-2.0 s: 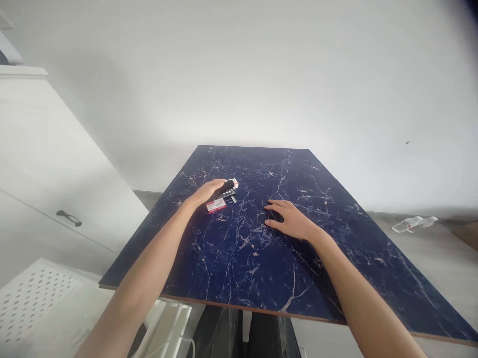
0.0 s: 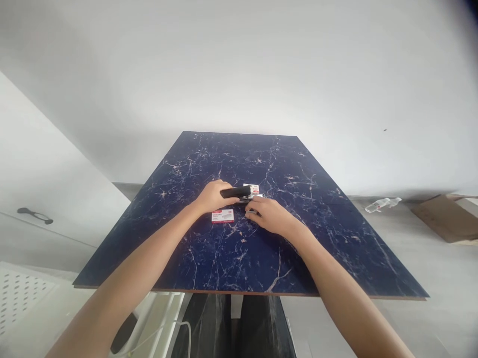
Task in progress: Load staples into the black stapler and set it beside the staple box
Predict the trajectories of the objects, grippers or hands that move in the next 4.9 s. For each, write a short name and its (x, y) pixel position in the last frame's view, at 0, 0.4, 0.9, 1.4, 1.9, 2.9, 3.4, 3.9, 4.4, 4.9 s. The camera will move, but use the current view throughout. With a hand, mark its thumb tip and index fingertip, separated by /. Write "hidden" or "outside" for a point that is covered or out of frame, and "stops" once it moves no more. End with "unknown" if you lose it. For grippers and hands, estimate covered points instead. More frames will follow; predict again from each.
strip of staples: (253, 204) (260, 196) (270, 188) (263, 193) (263, 191) (258, 201) (257, 200) (256, 203) hidden hidden
left hand: (239, 201)/(233, 197) (240, 204)/(235, 199) (240, 204)/(234, 199) (241, 203)/(233, 200) (241, 204)/(234, 200) (241, 204)/(235, 200) (241, 204)/(236, 200) (241, 203)/(236, 200) (226, 207)/(224, 201) (227, 207)/(223, 203)
right hand: (247, 215)/(245, 215) (259, 197)/(263, 199) (270, 185)/(275, 186) (262, 193)/(266, 194) (263, 192)/(265, 191) (261, 204)/(259, 199) (261, 203)/(259, 198) (261, 206)/(258, 201) (271, 194)/(278, 205) (258, 207)/(254, 195)

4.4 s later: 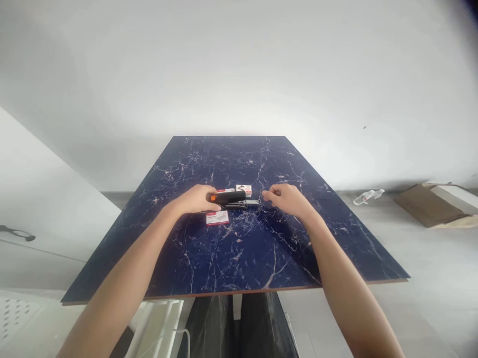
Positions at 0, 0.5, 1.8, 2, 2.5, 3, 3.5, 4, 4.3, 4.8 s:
black stapler: (229, 198) (228, 199) (246, 210) stops
red and white staple box: (217, 218) (217, 218) (232, 214) (235, 215) (235, 218) (235, 218) (236, 228) stops
small white printed box: (244, 189) (244, 189) (244, 189) (244, 189) (244, 189) (240, 187) (242, 187) (227, 202) (224, 203) (238, 201)
red and white staple box: (226, 191) (226, 191) (226, 191) (229, 198) (228, 198) (232, 206) (236, 217) stops
left hand: (220, 208)/(218, 202) (221, 208)/(217, 204) (240, 216)/(245, 196) (235, 203)/(239, 191) (230, 200)/(233, 192) (234, 216)/(233, 200) (237, 235)/(234, 217) (225, 192)/(228, 189) (225, 216)/(228, 199) (229, 213)/(239, 194)
right hand: (263, 192)/(269, 203) (251, 206)/(247, 194) (245, 208)/(242, 193) (246, 208)/(243, 195) (258, 190)/(254, 192) (247, 191)/(240, 182) (249, 199)/(239, 189) (234, 195)/(234, 191) (247, 185)/(247, 192) (248, 184)/(244, 187)

